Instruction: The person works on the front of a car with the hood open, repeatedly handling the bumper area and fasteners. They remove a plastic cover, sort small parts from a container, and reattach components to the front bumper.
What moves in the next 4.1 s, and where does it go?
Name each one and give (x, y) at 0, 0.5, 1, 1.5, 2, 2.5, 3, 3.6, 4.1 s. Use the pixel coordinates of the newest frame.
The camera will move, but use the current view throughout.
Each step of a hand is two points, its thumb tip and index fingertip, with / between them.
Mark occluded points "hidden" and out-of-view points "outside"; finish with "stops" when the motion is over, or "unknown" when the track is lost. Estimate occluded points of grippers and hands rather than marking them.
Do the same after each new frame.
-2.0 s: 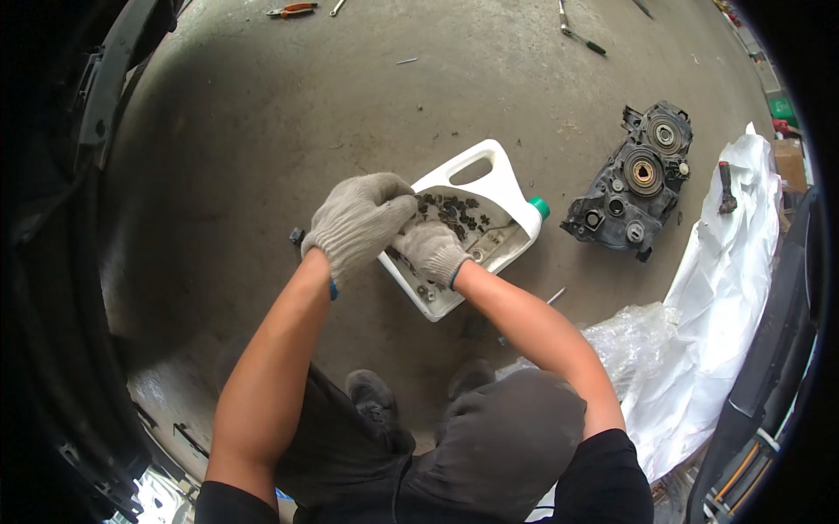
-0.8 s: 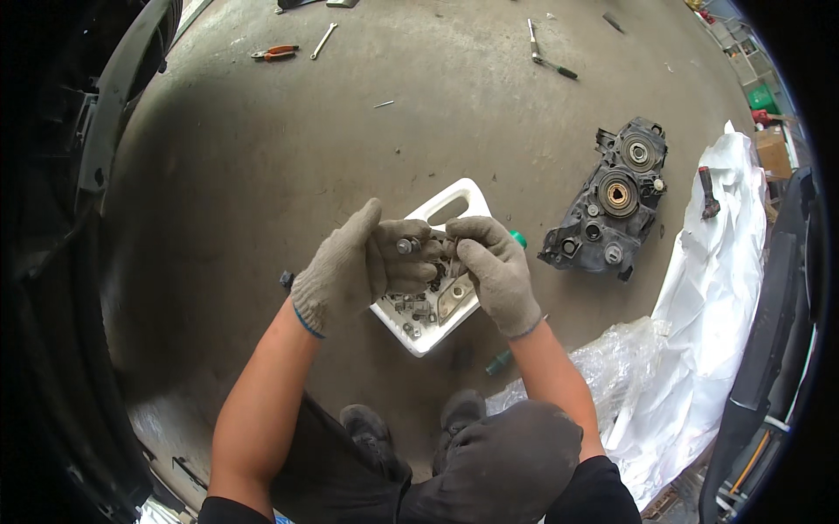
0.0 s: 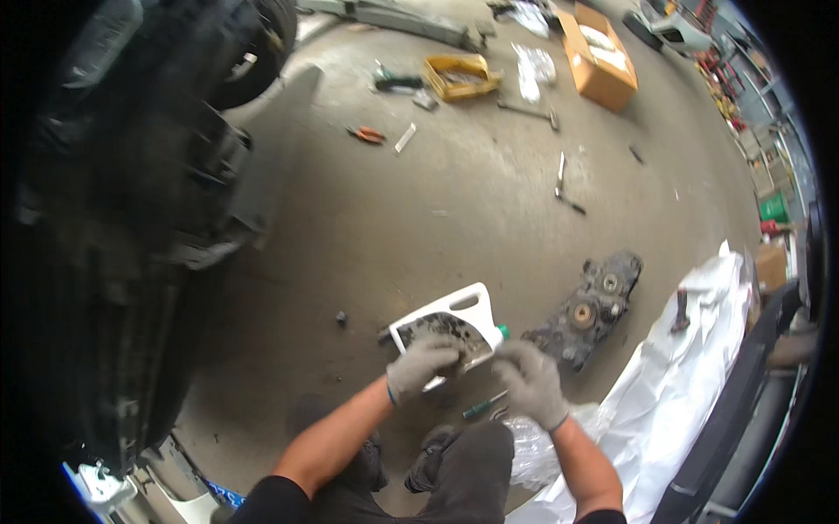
left hand: (458, 357)/(467, 358) outside unknown
right hand: (502, 368)/(503, 356) outside unknown

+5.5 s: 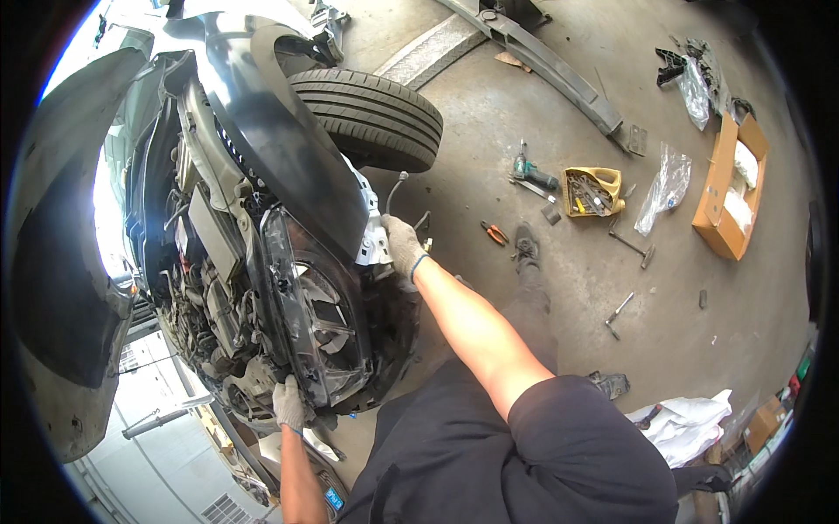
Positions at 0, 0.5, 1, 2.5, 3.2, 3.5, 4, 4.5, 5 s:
left hand: (289, 374)/(296, 375) (289, 374)/(296, 387) (288, 382)/(296, 394) (294, 382)/(296, 384) (315, 375)/(315, 389) (315, 380)/(316, 394) (314, 373)/(316, 386) (309, 373)/(311, 385) (306, 373)/(308, 384)
right hand: (385, 214)/(374, 221) (381, 218)/(370, 225) (380, 217)/(368, 224) (387, 220)/(376, 228) (416, 225)/(417, 219) (428, 227)/(424, 223) (444, 222)/(446, 214) (401, 220)/(400, 222) (403, 210)/(395, 220)

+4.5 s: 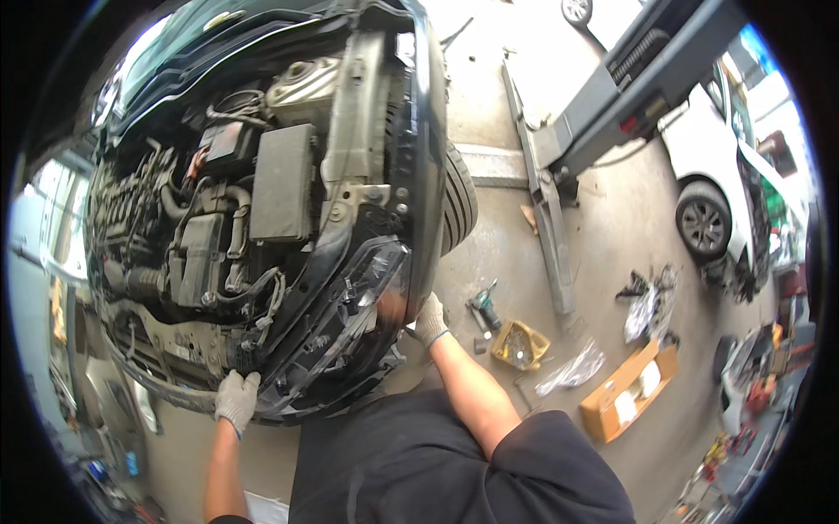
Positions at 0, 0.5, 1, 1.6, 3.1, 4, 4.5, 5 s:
left hand: (255, 376)/(243, 385) (256, 375)/(243, 383) (266, 373)/(258, 383) (267, 372)/(259, 380) stops
right hand: (406, 294)/(400, 293) (416, 290)/(404, 291) (491, 197)/(486, 195) (399, 201)/(393, 195) (391, 198)/(399, 194) (398, 199)/(411, 193) stops

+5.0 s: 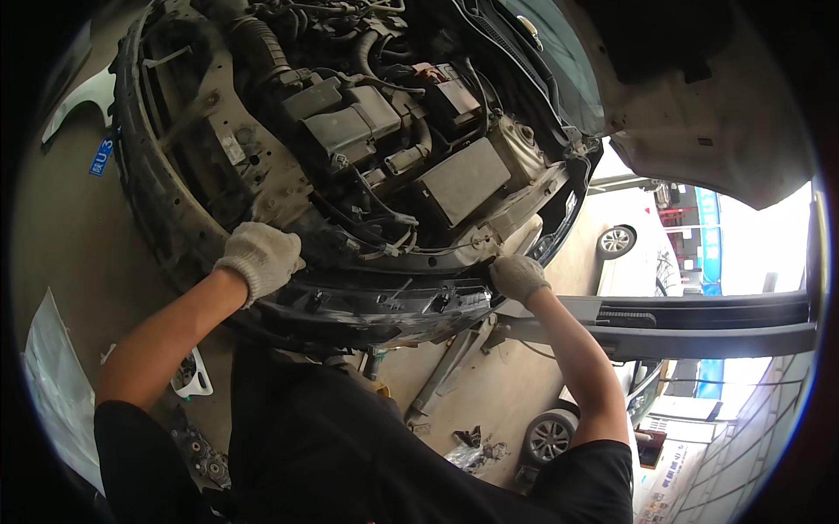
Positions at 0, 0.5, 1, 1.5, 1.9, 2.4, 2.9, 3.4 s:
left hand: (299, 264)/(279, 258) (295, 262)/(274, 257) (284, 255)/(262, 253) (285, 255)/(265, 253) (292, 259)/(268, 254) stops

